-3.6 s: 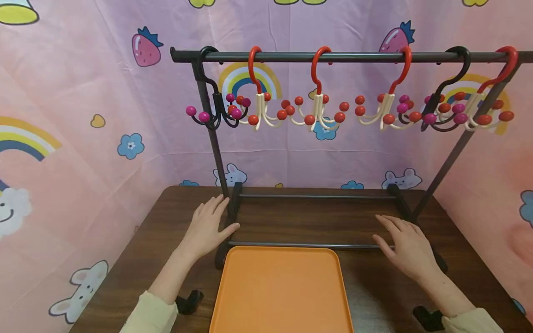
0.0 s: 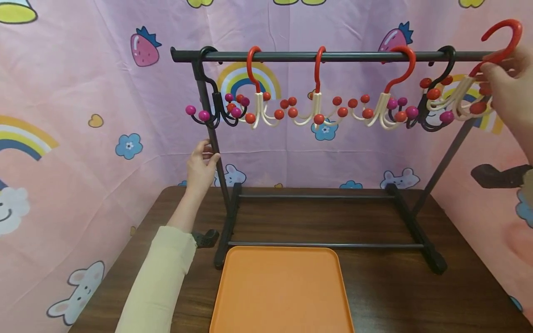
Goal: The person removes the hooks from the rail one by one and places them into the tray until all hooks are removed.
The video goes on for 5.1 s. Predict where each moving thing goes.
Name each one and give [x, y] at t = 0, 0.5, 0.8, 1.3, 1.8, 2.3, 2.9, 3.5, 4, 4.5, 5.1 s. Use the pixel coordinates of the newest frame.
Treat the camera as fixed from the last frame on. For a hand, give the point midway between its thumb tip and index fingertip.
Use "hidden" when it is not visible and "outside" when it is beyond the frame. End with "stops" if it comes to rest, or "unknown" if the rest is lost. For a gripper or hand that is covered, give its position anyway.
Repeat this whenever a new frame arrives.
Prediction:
red and cream multi-prong hook: hidden [499, 89] [489, 114] [471, 156] [412, 197] [359, 229] [328, 261] [319, 265] stops

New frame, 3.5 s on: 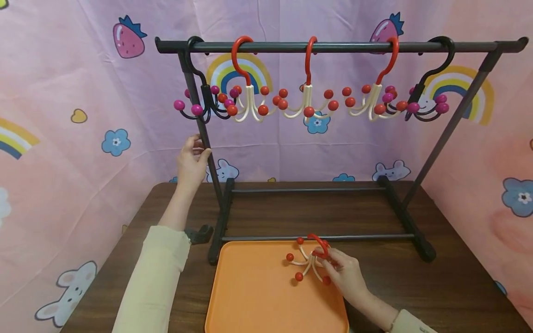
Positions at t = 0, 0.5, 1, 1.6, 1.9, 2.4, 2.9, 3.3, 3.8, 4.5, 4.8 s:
black multi-prong hook with magenta balls: [417, 93] [417, 93] [417, 93] [417, 93] [417, 93] [419, 92] [437, 86] [450, 94] [439, 135] [385, 183] [357, 192]
right hand: [309, 255] [312, 252] [372, 181] [441, 75] [425, 68] [418, 71] [442, 59] [453, 71] [439, 117] [385, 168] [352, 180]

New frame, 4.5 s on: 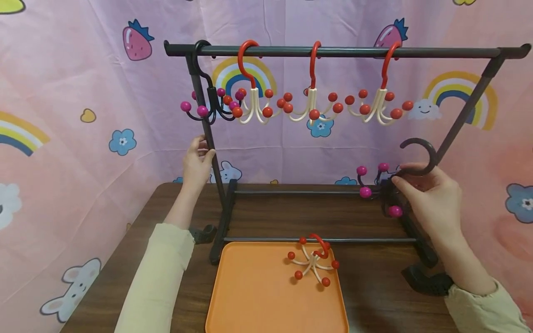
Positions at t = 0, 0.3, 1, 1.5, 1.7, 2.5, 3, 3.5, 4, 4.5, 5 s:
black multi-prong hook with magenta balls: [388, 186] [360, 194] [299, 218] [274, 245] [275, 250] [279, 258] stops
right hand: [388, 171] [355, 182] [291, 210] [264, 237] [265, 243] [270, 254] [279, 231] [336, 153] [380, 80] [372, 64] [381, 58]

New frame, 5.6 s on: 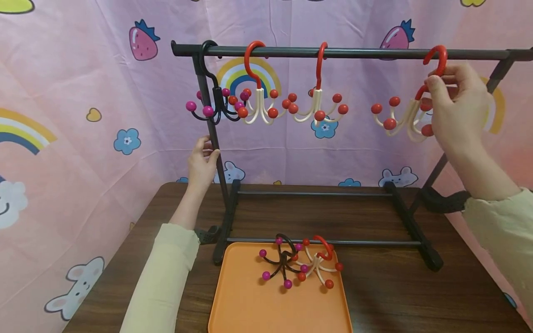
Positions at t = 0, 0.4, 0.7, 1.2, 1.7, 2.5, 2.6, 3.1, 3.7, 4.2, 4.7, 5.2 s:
red and cream multi-prong hook: [415, 107] [408, 143] [399, 167] [372, 206] [344, 241] [323, 281] [322, 283] [314, 291] stops
right hand: [419, 75] [414, 118] [403, 148] [374, 189] [343, 228] [322, 269] [320, 273] [313, 292] [322, 277] [329, 178] [316, 107] [305, 73]

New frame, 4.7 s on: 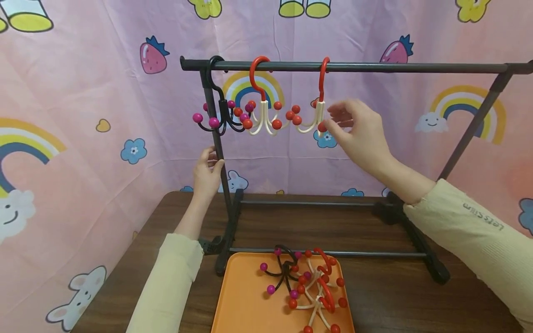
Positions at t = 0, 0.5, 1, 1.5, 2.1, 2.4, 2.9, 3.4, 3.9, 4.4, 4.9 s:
red and cream multi-prong hook: [321, 108] [321, 108] [318, 108] [321, 100] [317, 138] [308, 168] [296, 212] [284, 259] [281, 287] [277, 302] [276, 306]
right hand: [319, 117] [308, 86] [306, 84] [310, 72] [307, 113] [299, 147] [283, 197] [272, 245] [271, 276] [265, 295] [270, 308]

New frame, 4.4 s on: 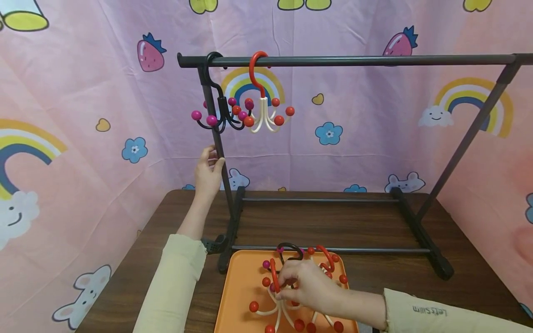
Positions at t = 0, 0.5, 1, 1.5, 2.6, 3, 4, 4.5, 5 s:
red and cream multi-prong hook: [263, 105] [263, 105] [263, 105] [263, 105] [263, 105] [268, 105] [276, 120] [265, 171] [257, 214]
right hand: [268, 294] [273, 307] [273, 293] [269, 202] [243, 83] [252, 81] [261, 100] [252, 154] [242, 200]

